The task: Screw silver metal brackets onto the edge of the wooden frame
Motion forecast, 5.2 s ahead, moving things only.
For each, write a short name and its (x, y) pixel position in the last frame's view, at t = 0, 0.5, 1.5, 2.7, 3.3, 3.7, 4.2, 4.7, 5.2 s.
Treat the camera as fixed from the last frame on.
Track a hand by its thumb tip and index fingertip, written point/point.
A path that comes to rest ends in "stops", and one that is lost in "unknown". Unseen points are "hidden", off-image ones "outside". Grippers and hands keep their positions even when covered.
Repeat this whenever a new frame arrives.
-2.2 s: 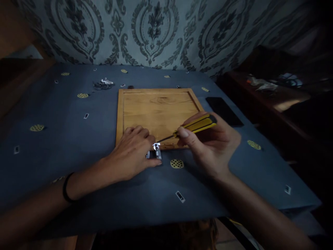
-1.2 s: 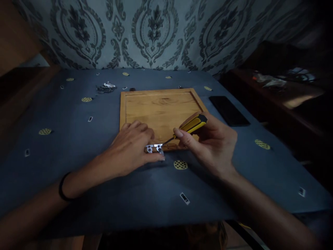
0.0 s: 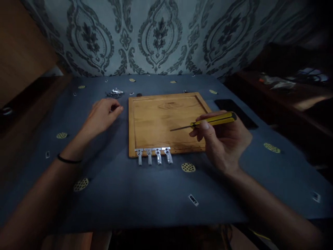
yellow and black screwdriver: (206, 123) (196, 120) (191, 120) (190, 120) (194, 117) (188, 118) (185, 114) stops
silver metal bracket: hidden hidden hidden hidden (107, 102) (131, 108) (153, 120) (169, 136) (199, 148)
left hand: (120, 108)/(120, 111) (109, 107)/(108, 111) (112, 96)/(107, 91) unknown
right hand: (199, 119)/(200, 121) (193, 117)/(193, 119) (189, 120)/(192, 126) (188, 120)/(187, 124) (195, 109)/(194, 113) (194, 109)/(191, 107) (186, 121)/(182, 117) (178, 142)/(175, 143) (204, 151)/(201, 158)

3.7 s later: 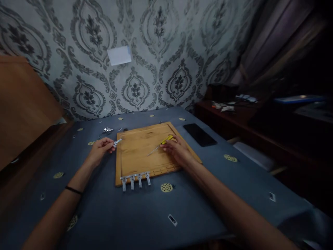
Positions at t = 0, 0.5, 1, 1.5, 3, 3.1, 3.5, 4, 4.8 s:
silver metal bracket: (118, 142) (132, 150) (140, 161) (163, 167) (159, 175) (159, 175) (158, 174) (155, 173) (154, 172)
left hand: (115, 142)/(113, 143) (129, 149)/(128, 146) (138, 157)/(139, 154) (125, 150)/(124, 151) (122, 156)/(125, 155) (126, 154)/(128, 153) (151, 160)/(149, 169) (150, 161)/(149, 169) (151, 162)/(151, 172)
right hand: (164, 137)/(163, 135) (153, 148)/(153, 145) (144, 164)/(146, 166) (163, 169)/(168, 175) (159, 178)/(163, 186) (160, 178)/(163, 186) (157, 180)/(162, 187) (153, 178)/(157, 186) (152, 177)/(158, 186)

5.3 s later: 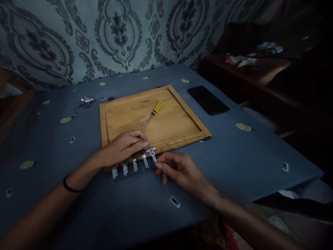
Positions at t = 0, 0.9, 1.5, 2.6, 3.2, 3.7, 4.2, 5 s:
left hand: (148, 143)/(148, 154) (149, 145)/(145, 157) (149, 147)/(149, 155) (155, 146)/(149, 152) (155, 146)/(149, 151) (157, 144)/(149, 152) (157, 145)/(149, 152) (154, 141)/(148, 148)
right hand: (152, 163)/(157, 170) (153, 162)/(157, 170) (155, 162)/(157, 171) (157, 163)/(156, 170) (170, 161)/(158, 159) (173, 160)/(155, 153) (171, 158)/(155, 155) (170, 158)/(157, 157)

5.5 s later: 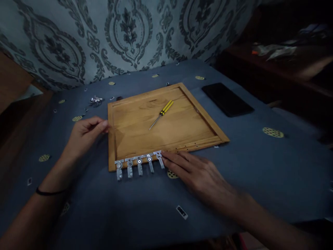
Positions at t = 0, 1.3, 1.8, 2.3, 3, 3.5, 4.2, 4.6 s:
left hand: (110, 123)/(109, 130) (85, 119)/(82, 115) (85, 119)/(81, 115) (86, 121)/(83, 117) (103, 127)/(103, 128) (158, 151)/(155, 149) (160, 153)/(160, 154) (159, 152)/(160, 156)
right hand: (183, 164)/(162, 161) (187, 163)/(158, 159) (186, 163)/(160, 159) (186, 163)/(158, 159) (187, 165)/(160, 161) (180, 163)/(161, 160) (175, 164)/(162, 161) (176, 164)/(163, 161)

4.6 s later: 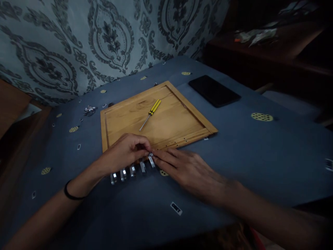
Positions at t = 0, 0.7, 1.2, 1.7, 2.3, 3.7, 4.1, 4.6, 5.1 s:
yellow and black screwdriver: (151, 114) (151, 114) (151, 114) (151, 114) (151, 114) (123, 135) (126, 137) (129, 137) (129, 137)
small screw: (151, 151) (146, 154) stops
left hand: (149, 152)/(150, 156) (146, 159)/(142, 151) (156, 170)/(148, 155) (155, 168)/(148, 157) (145, 142)/(142, 138) (123, 122)/(111, 114) (125, 128)/(117, 121) (127, 130)/(119, 124) (128, 130)/(120, 123)
right hand: (166, 162)/(154, 160) (166, 161)/(153, 159) (167, 162)/(151, 160) (165, 162)/(151, 159) (168, 162)/(152, 160) (170, 161)/(151, 161) (172, 162)/(152, 161) stops

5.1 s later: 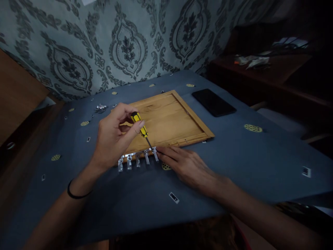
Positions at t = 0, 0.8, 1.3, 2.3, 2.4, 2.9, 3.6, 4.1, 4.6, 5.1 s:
yellow and black screwdriver: (143, 130) (141, 129) (143, 131) (147, 133) (147, 133) (150, 135) (150, 129) (148, 130) (150, 132) (153, 132)
left hand: (145, 122)/(139, 117) (143, 121)/(137, 115) (146, 123)/(141, 118) (145, 129)/(150, 119) (145, 130)/(150, 119) (158, 131)/(157, 123) (153, 119)/(152, 111) (151, 124)/(152, 115) (153, 126)/(153, 116) (161, 129)/(152, 129)

